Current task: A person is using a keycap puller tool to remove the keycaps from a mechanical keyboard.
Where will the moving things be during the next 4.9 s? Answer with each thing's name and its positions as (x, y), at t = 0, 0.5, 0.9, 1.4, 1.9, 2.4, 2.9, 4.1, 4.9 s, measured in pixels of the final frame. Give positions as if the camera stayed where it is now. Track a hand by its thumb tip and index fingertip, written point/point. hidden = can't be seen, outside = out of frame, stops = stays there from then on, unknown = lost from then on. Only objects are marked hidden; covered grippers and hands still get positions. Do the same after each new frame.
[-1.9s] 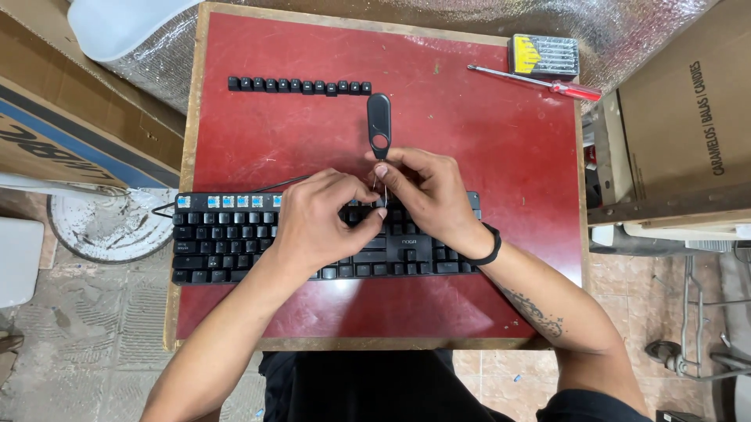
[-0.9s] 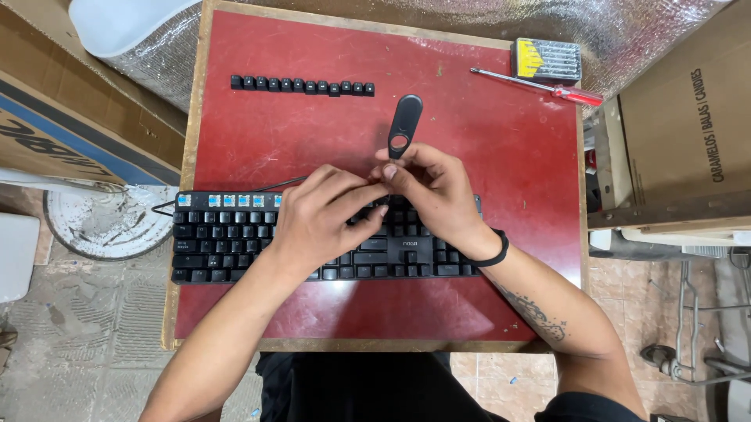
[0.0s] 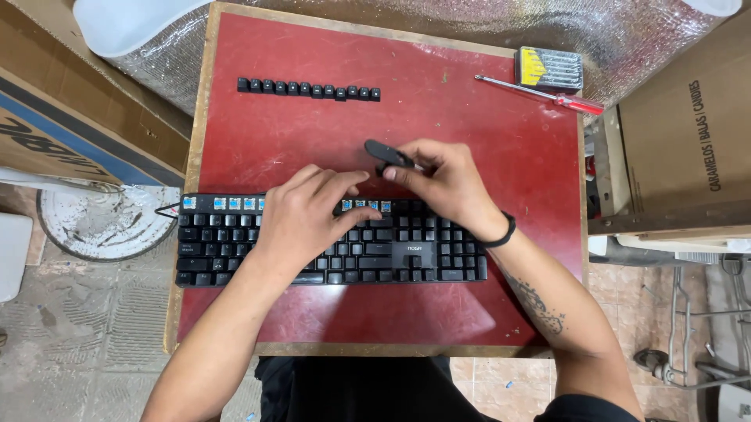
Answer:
black wire keycap puller: (391, 155) (393, 87) (387, 83) (390, 87) (431, 61) (446, 168) (421, 195) (433, 159) (461, 163)
black keycap: (383, 170) (384, 98) stops
black keycap: (401, 206) (401, 206) (401, 206) (401, 206) (401, 206) (401, 206) (401, 206) (404, 217) (392, 174)
left hand: (378, 210)/(365, 179) (368, 215)/(357, 192) (368, 216)/(358, 194) (370, 220)/(356, 190) (370, 219)/(357, 190) (369, 215)/(361, 196) (369, 217)/(360, 198) (402, 224)/(404, 201) (387, 184)/(382, 162)
right hand: (387, 174)/(391, 163) (392, 102)/(396, 90) (389, 95)/(390, 87) (386, 96)/(390, 88) (423, 79)/(412, 98) (424, 195)/(428, 178) (408, 200)/(407, 198) (428, 177)/(417, 175) (451, 163)/(426, 164)

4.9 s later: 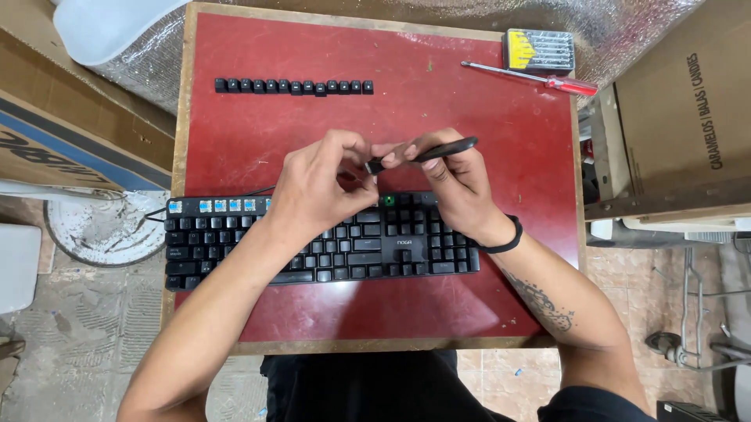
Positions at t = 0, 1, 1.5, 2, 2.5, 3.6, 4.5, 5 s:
black wire keycap puller: (439, 151) (465, 148) (470, 165) (461, 120) (424, 156) (420, 134) (401, 81) (416, 144)
black keycap: (374, 166) (380, 164) (382, 176) (385, 168) (391, 166) (399, 130) (385, 88) (386, 88)
left hand: (370, 176)/(361, 154) (374, 179)/(368, 159) (375, 189)/(376, 167) (377, 185)/(376, 158) (377, 166)/(382, 156) (372, 174)/(369, 162) (370, 178)/(372, 168) (373, 178)/(370, 171)
right hand: (427, 151)/(404, 154) (448, 146)/(439, 163) (459, 165)/(456, 190) (476, 121)/(432, 118) (383, 184)/(395, 161) (401, 145)/(397, 120) (391, 94)/(395, 85) (387, 165)/(384, 150)

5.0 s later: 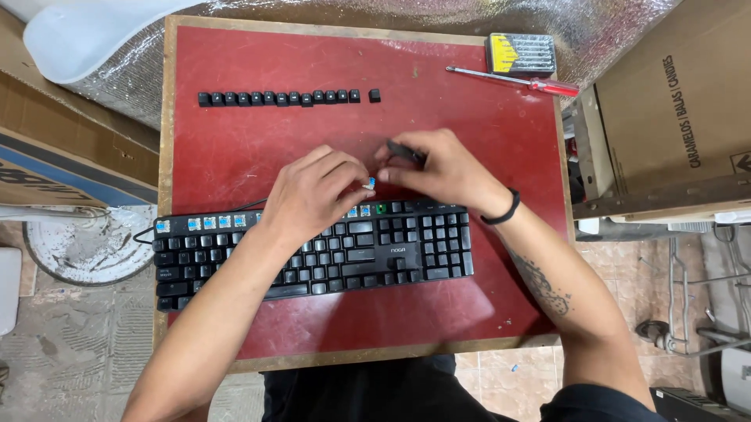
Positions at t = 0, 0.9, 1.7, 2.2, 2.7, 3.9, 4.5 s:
black wire keycap puller: (406, 152) (398, 201) (387, 208) (387, 205) (440, 155) (435, 189) (412, 190)
blue and white key switch: (368, 183) (380, 208) hidden hidden (381, 209) stops
left hand: (365, 187)/(362, 181) (365, 211)/(355, 205) (361, 212)/(356, 203) (361, 212)/(355, 204) (362, 209)/(357, 205) stops
right hand: (378, 174)/(375, 160) (389, 211)/(387, 203) (395, 214)/(391, 205) (393, 215)/(391, 203) (417, 170)/(416, 160) (396, 200)/(408, 195) (402, 201)/(400, 192)

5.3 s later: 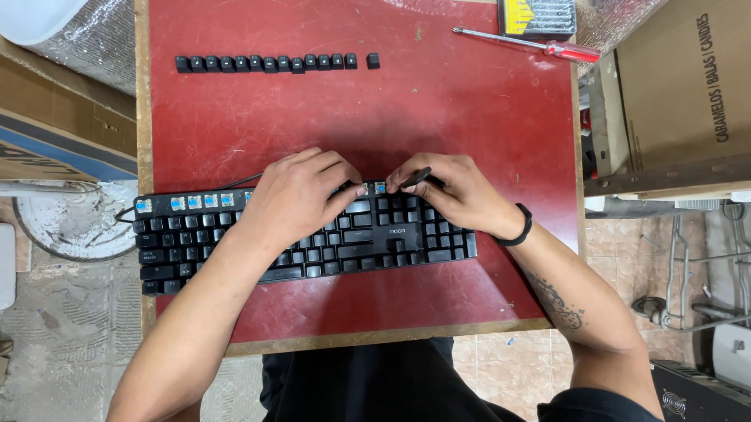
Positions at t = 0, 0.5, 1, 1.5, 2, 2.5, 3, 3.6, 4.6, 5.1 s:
black wire keycap puller: (415, 178) (459, 156) (439, 110) (436, 89) (443, 85) (444, 96) (448, 100) (429, 95) (405, 58) (392, 53)
black keycap: (395, 188) (409, 182) (392, 169) (394, 151) (392, 159) (389, 160) (388, 157) (383, 158) (395, 69) (381, 64)
left hand: (360, 187)/(353, 183) (360, 188)/(353, 184) (394, 182)/(390, 150) (388, 158)/(389, 131) (394, 162)/(403, 151) (388, 160)/(395, 147) (390, 159)/(391, 143) (390, 165)/(386, 143) (366, 199)/(354, 180) (363, 197)/(352, 179)
right hand: (403, 183)/(393, 184) (427, 165)/(425, 164) (415, 141)/(415, 119) (418, 123)/(415, 96) (422, 120)/(417, 91) (416, 129)/(415, 101) (418, 129)/(418, 106) (427, 125)/(420, 113) (395, 73)/(402, 63) (392, 68)/(393, 58)

